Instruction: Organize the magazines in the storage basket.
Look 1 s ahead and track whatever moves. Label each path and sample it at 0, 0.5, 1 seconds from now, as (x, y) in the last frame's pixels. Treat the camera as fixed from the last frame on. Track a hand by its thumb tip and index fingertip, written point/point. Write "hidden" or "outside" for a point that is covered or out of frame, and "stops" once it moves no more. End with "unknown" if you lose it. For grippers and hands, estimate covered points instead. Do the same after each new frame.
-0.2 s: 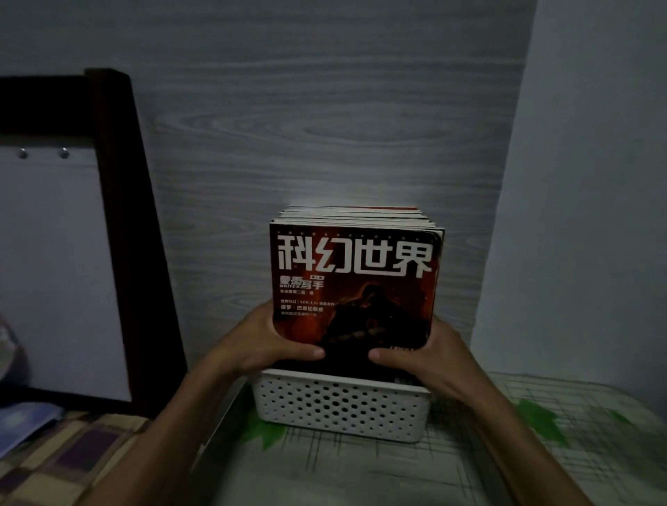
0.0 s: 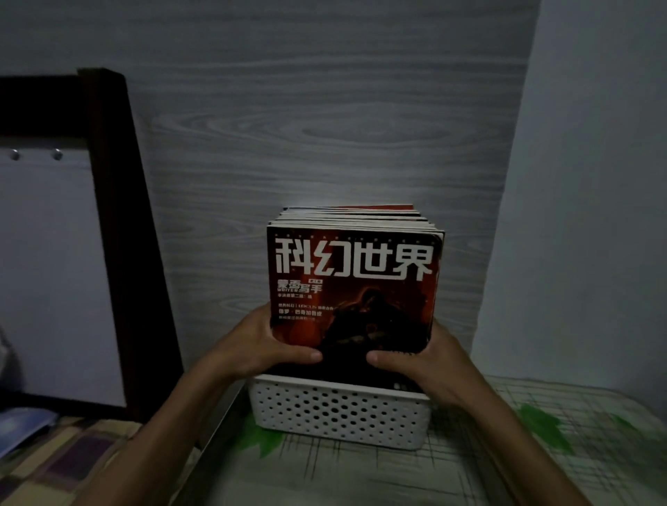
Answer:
left hand: (319, 360)/(311, 307) (321, 339)/(260, 254) (334, 291)/(315, 211)
right hand: (369, 363)/(385, 313) (392, 314)/(440, 258) (385, 210)/(401, 229)

